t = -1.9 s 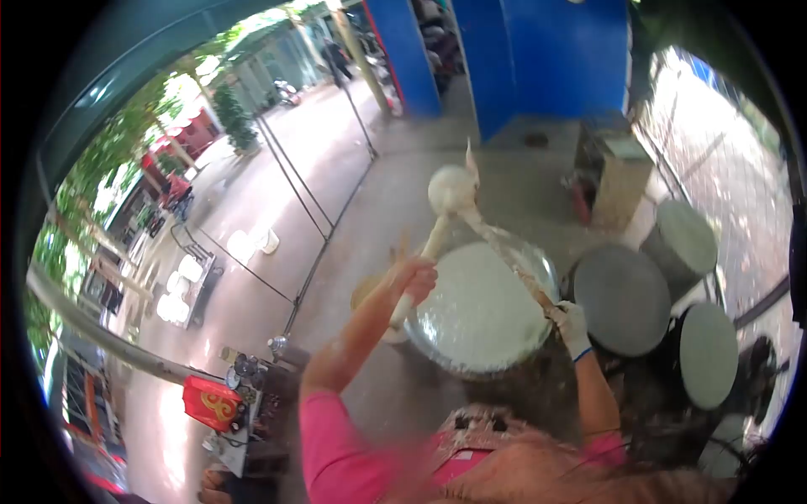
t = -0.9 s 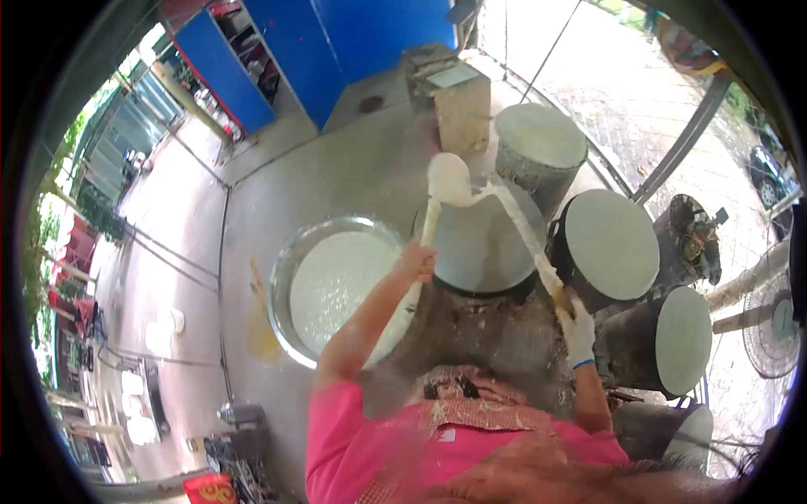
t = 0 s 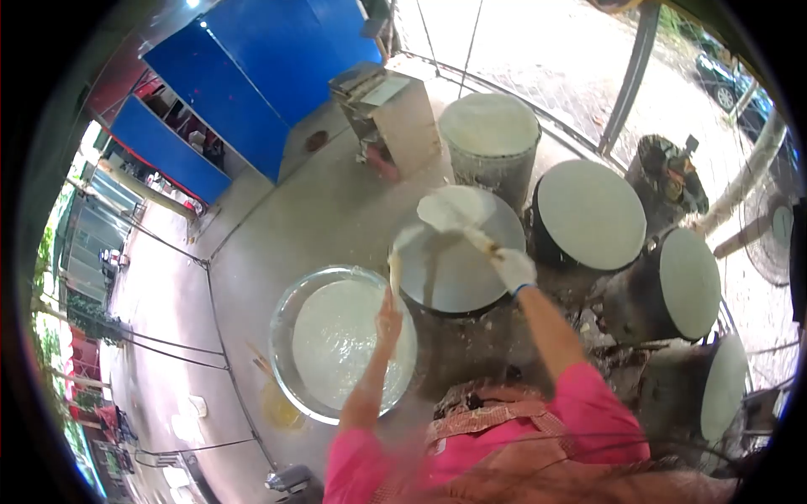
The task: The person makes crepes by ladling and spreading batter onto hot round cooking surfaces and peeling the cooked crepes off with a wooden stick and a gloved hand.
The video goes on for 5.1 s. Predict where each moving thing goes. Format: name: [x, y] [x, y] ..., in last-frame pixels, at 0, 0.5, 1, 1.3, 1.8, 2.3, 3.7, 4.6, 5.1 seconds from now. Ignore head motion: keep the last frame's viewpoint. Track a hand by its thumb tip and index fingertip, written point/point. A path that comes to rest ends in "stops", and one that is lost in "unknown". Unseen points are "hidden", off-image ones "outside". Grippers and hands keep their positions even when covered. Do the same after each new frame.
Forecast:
metal ladle with wooden handle: [395, 267] [385, 315] [402, 322] [405, 329] [398, 353] [389, 379] [347, 432] [382, 430] [415, 395]
long flat wooden stick: [474, 236] [502, 240] [466, 243] [467, 242] [466, 250] [476, 230] [479, 331] [508, 276] [481, 298]
left hand: [396, 313]/[385, 289] [390, 359]/[379, 339] [415, 367]/[400, 348] [424, 371]/[405, 356] [424, 385]/[402, 372] [424, 403]/[400, 391] [369, 458]/[362, 446] [395, 463]/[395, 475] [417, 429]/[418, 442]
right hand: [494, 260]/[500, 253] [511, 270]/[509, 270] [505, 264]/[504, 267] [505, 255]/[508, 259] [512, 242]/[511, 244] [496, 231]/[498, 233] [500, 365]/[505, 365] [517, 302]/[520, 302] [519, 329]/[525, 327]

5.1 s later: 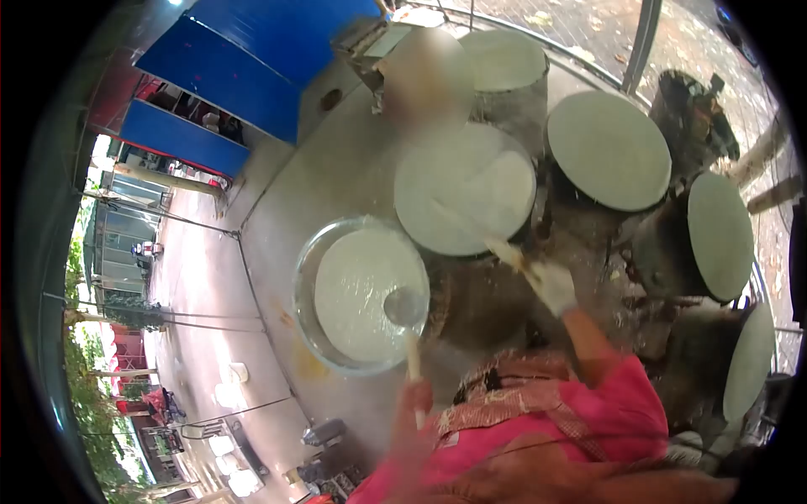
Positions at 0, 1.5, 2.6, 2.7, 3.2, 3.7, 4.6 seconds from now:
metal ladle with wooden handle: [411, 343] [399, 287] [501, 344] [541, 359] [624, 439] [620, 443] [636, 476]
long flat wooden stick: [485, 239] [516, 188] [554, 322] [606, 345] outside outside hidden
left hand: [413, 380]/[414, 393] [405, 311]/[401, 324] [480, 357]/[477, 373] [516, 364]/[514, 374] [619, 430]/[616, 440] [619, 428]/[612, 441] [630, 468]/[626, 478]
right hand: [527, 273]/[535, 271] [549, 217]/[555, 216] [557, 380]/[567, 373] [587, 411]/[589, 405] outside outside unknown

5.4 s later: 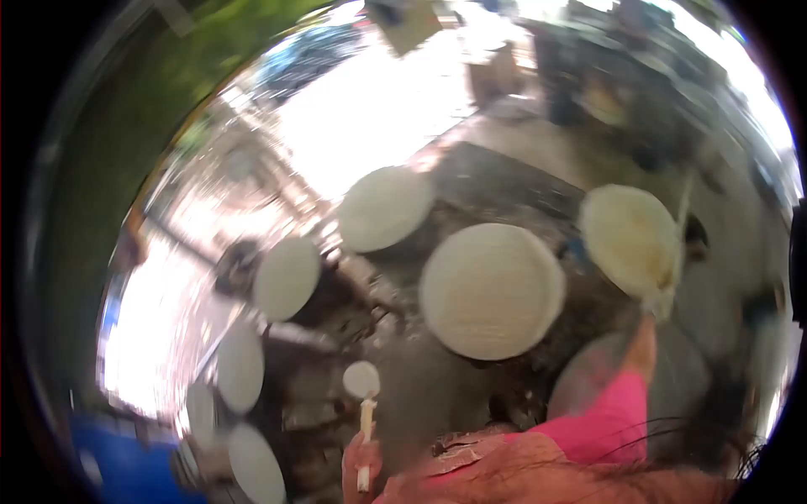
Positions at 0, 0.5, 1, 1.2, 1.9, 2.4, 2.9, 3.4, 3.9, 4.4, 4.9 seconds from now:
metal ladle with wooden handle: [367, 413] outside outside outside hidden outside [597, 449] [628, 400] [519, 426] [511, 436] [508, 445]
long flat wooden stick: [680, 246] [304, 442] outside outside outside outside outside [642, 443] [658, 453] [611, 458] [670, 426]
left hand: [360, 436]/[371, 427] outside outside outside outside outside [576, 476]/[583, 457] [594, 425]/[613, 404] [489, 447]/[501, 432] [478, 467]/[490, 444] [484, 480]/[486, 459]
right hand: [658, 281]/[661, 288] [341, 434]/[343, 425] outside outside outside outside outside [619, 484]/[623, 479] [628, 485]/[628, 479] [607, 491]/[606, 486] [658, 466]/[654, 466]

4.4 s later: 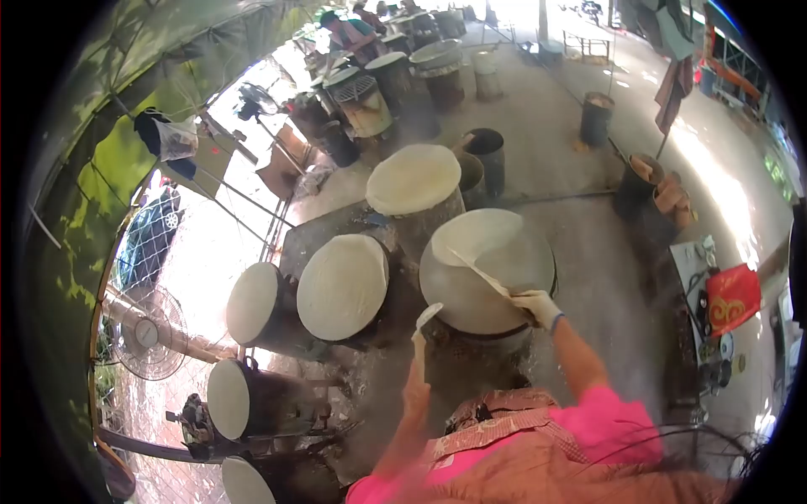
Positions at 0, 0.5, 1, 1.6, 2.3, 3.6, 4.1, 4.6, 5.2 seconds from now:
metal ladle with wooden handle: [419, 343] [423, 350] [427, 370] [418, 399] [412, 420] [403, 454] [435, 428] [458, 413] [413, 428]
long flat wooden stick: [489, 280] [512, 224] [478, 246] [487, 279] [479, 294] [503, 342] [546, 313] [528, 225] [511, 311]
left hand: [425, 386]/[414, 362] [437, 388]/[421, 372] [452, 408]/[438, 394] [449, 427]/[424, 416] [444, 448]/[417, 437] [416, 486]/[414, 498] [442, 459]/[437, 470] [470, 444]/[468, 453] [426, 440]/[423, 453]
right hand: [521, 299]/[522, 300] [544, 250]/[546, 255] [524, 252]/[527, 256] [544, 264]/[546, 264] [538, 266]/[541, 266] [522, 355]/[527, 354] [554, 328]/[558, 327] [554, 252]/[557, 254] [532, 332]/[533, 336]

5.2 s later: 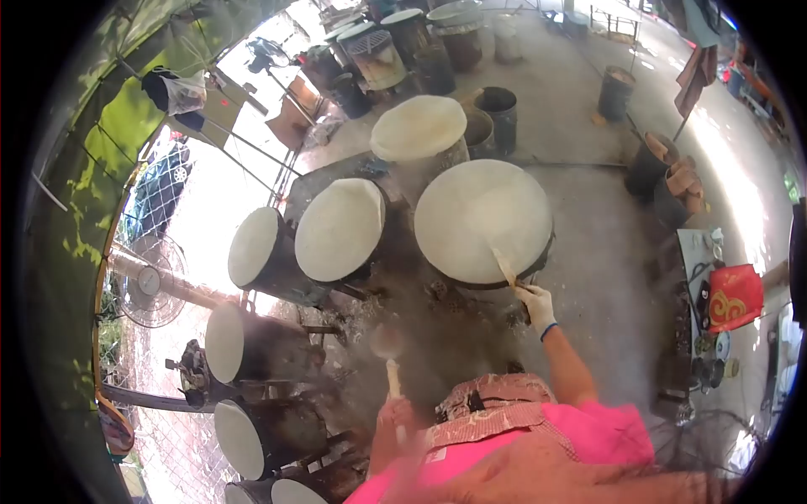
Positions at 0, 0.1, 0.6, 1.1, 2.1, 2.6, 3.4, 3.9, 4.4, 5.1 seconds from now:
metal ladle with wooden handle: [392, 372] [390, 370] [398, 324] [447, 274] [307, 343] [280, 348] [269, 366] [285, 323] [294, 332] [279, 403]
long flat wooden stick: [502, 261] [521, 257] [543, 231] [500, 277] [354, 156] [322, 151] [231, 158] [295, 76] [359, 167] [268, 264]
large thin round crepe: [339, 229] [339, 229] [339, 229] [339, 229] [339, 229] [332, 229] [284, 224] [375, 92] [412, 130] [412, 130]
left hand: [403, 386]/[399, 398] [398, 394]/[393, 407] [401, 344]/[394, 356] [458, 292]/[452, 292] [311, 359]/[316, 350] [282, 361]/[287, 354] [273, 379]/[276, 372] [287, 334]/[288, 327] [291, 344]/[298, 337] [285, 407]/[285, 398]
right hand: [522, 286]/[523, 291] [536, 277]/[537, 284] [559, 258]/[563, 260] [524, 317]/[528, 315] [372, 193]/[380, 195] [350, 188]/[358, 187] [257, 179]/[262, 178] [333, 64]/[337, 62] [393, 156]/[395, 153] [292, 259]/[298, 258]

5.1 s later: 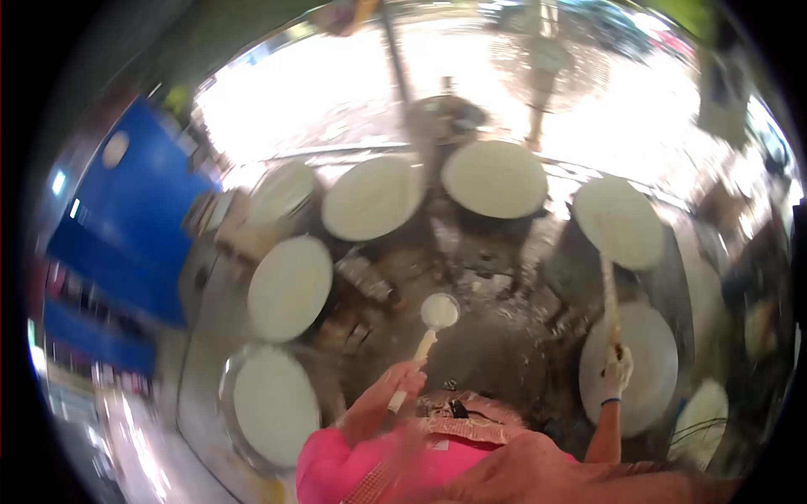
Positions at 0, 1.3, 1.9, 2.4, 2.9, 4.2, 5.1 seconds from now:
metal ladle with wooden handle: [426, 344] [199, 450] [183, 425] [385, 352] [641, 352] [578, 305] [531, 303]
long flat wooden stick: [610, 302] [256, 426] [248, 400] [443, 389] [621, 444] [638, 399] [640, 377]
left hand: [422, 358]/[434, 354] [205, 459]/[207, 456] [186, 431]/[187, 442] [377, 355]/[369, 358] [620, 367]/[631, 356] [544, 311]/[565, 301] [506, 323]/[521, 305]
right hand: [612, 350]/[611, 352] [280, 436]/[288, 428] [281, 413]/[289, 410] [465, 431]/[475, 432] [588, 474]/[591, 474] [609, 415]/[606, 416] [636, 424]/[632, 425]

